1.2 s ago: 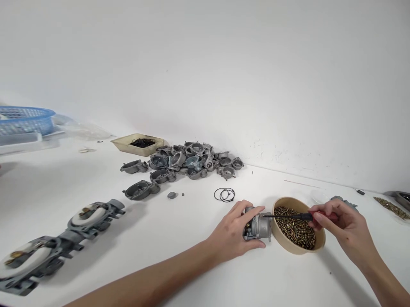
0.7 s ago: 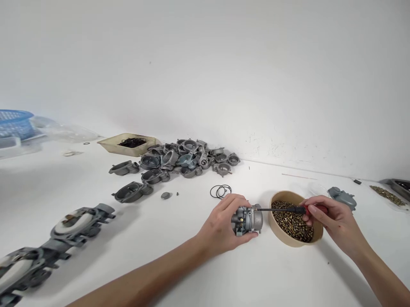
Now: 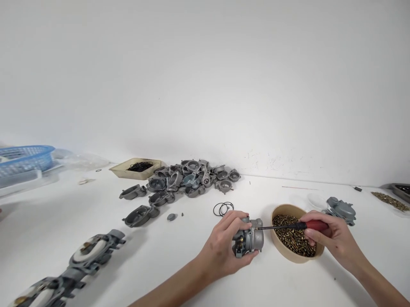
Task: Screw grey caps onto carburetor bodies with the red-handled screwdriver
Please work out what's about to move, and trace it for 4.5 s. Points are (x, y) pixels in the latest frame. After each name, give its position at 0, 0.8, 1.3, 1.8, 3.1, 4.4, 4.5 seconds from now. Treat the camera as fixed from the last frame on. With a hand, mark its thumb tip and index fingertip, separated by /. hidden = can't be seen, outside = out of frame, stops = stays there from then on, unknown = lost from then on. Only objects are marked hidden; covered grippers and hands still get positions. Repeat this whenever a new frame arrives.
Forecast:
red-handled screwdriver: (299, 226) (297, 230) (297, 235) (297, 237) (300, 241) (294, 238) (296, 240)
capped grey carburetor: (249, 238) (247, 238) (248, 243) (248, 246) stops
left hand: (254, 247)/(251, 229) (254, 248)/(249, 225) (257, 257)/(251, 235) (259, 259)/(251, 231) (259, 265)/(252, 234) (259, 257)/(250, 236) (259, 261)/(252, 235)
right hand: (303, 228)/(301, 224) (302, 232)/(299, 229) (306, 228)/(301, 236) (309, 239)/(300, 234) (305, 242)/(300, 245) (302, 239)/(296, 238) (304, 241)/(300, 246)

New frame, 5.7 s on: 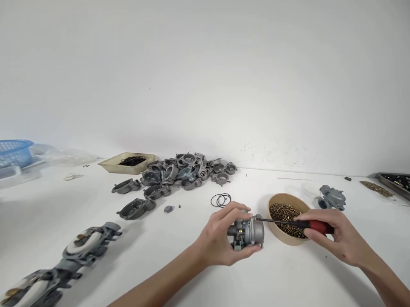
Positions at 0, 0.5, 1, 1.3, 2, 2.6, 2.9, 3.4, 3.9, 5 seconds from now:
red-handled screwdriver: (299, 223) (292, 228) (291, 223) (292, 229) (291, 223) (296, 209) stops
capped grey carburetor: (247, 233) (247, 236) (247, 235) (247, 233) (248, 230) (248, 223) (251, 227) (270, 242) (328, 206) (358, 201)
left hand: (259, 246)/(253, 220) (256, 249)/(253, 227) (258, 249)/(253, 221) (254, 246)/(254, 227) (255, 240)/(254, 221) (258, 230)/(251, 212) (261, 232)/(257, 218) (279, 261)/(286, 260) (269, 253)/(277, 243) (252, 240)/(256, 243)
right hand: (302, 227)/(296, 229) (299, 228)/(306, 242) (303, 224)/(295, 223) (296, 227)/(311, 247) (301, 223)/(293, 225) (301, 211)/(297, 212) (299, 213)/(294, 203) (272, 271)/(279, 213) (324, 219)/(348, 187) (353, 205)/(357, 187)

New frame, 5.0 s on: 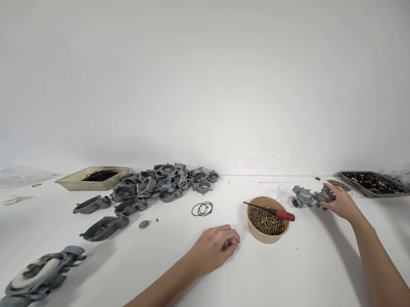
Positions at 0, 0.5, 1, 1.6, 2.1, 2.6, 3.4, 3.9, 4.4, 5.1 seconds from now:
carburetor body with white float: (44, 275) (44, 275) (44, 275) (44, 275) (44, 275) (44, 275) hidden hidden (128, 243) (225, 217)
carburetor body with white float: outside outside outside outside outside outside hidden hidden (97, 269) (212, 219)
right hand: (321, 200)/(323, 184) (316, 193)/(326, 186) (304, 198)/(295, 186) (302, 196)/(304, 191) (302, 199)/(303, 191) (302, 196)/(303, 189) (305, 197)/(301, 189) (304, 197)/(301, 189) (303, 197)/(301, 189) (281, 205)/(275, 195)

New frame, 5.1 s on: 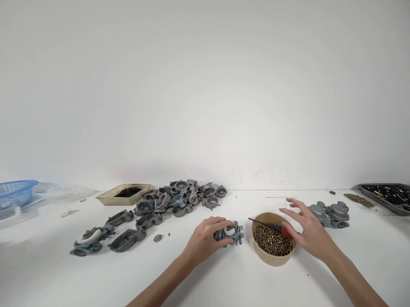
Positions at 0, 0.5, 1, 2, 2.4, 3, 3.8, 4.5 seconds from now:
carburetor body with white float: (217, 235) (217, 237) (206, 242) stops
grey carburetor cap: hidden hidden (192, 204) (182, 200) (211, 205) (227, 217) (233, 227) (234, 233)
grey carburetor cap: hidden hidden hidden hidden hidden hidden (172, 205) (203, 206)
left hand: (231, 237)/(233, 225) (235, 242)/(236, 217) (196, 202)/(200, 197) (183, 198)/(180, 198) (205, 211)/(203, 209) (219, 229)/(217, 226) (174, 204)/(175, 204) (197, 206)/(200, 208)
right hand: (286, 221)/(279, 210) (269, 238)/(257, 228) (268, 239)/(256, 230) (271, 236)/(260, 225) (255, 231)/(252, 210) (226, 224)/(234, 203) (237, 238)/(225, 221) (238, 244)/(223, 228)

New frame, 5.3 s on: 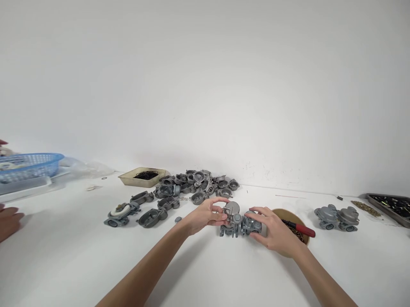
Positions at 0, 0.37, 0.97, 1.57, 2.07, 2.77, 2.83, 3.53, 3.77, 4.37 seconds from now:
carburetor body with white float: (252, 228) (251, 228) (251, 228) (251, 228) (251, 227) (251, 228) (251, 228) (251, 233) (252, 232) (265, 259)
grey carburetor cap: (253, 221) (253, 221) (252, 221) (253, 223) (253, 222) (253, 223) (253, 223) (254, 230) (255, 227) (267, 250)
left hand: (231, 217)/(230, 203) (229, 220)/(229, 206) (227, 231)/(232, 207) (232, 231)/(237, 208) (232, 227)/(235, 206) (232, 228)/(234, 211) (232, 230)/(234, 213) (222, 230)/(235, 201) (227, 217)/(239, 202) (241, 251)/(245, 254)
right hand: (251, 234)/(244, 215) (252, 235)/(244, 215) (252, 235)/(244, 216) (251, 236)/(244, 216) (251, 236)/(244, 215) (251, 235)/(244, 216) (251, 235)/(244, 216) (250, 245)/(245, 218) (255, 241)/(245, 219) (281, 263)/(257, 254)

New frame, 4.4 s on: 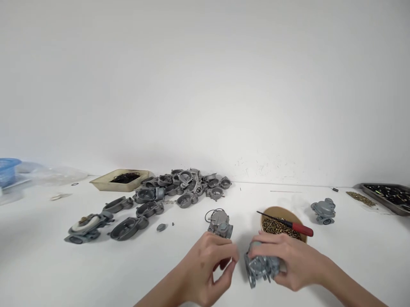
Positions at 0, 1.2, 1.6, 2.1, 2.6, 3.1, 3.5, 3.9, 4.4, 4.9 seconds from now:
carburetor body with white float: (260, 268) (267, 279) (265, 281) (256, 262) stops
grey carburetor cap: (262, 258) (267, 271) (266, 272) (256, 253) stops
left hand: (230, 266)/(234, 271) (268, 306)/(272, 266) (269, 306)/(271, 267) (262, 274)/(260, 250) (256, 270)/(257, 248) (254, 270)/(258, 245) (253, 268)/(257, 245) (255, 268)/(258, 245) (254, 269)/(258, 245) (256, 275)/(256, 244)
right hand: (278, 272)/(250, 265) (289, 233)/(282, 240) (287, 228)/(282, 237) (291, 229)/(282, 232) (288, 225)/(284, 236) (285, 224)/(281, 231) (277, 244)/(273, 248) (270, 254)/(267, 260) (271, 256)/(267, 262) (286, 223)/(278, 224)

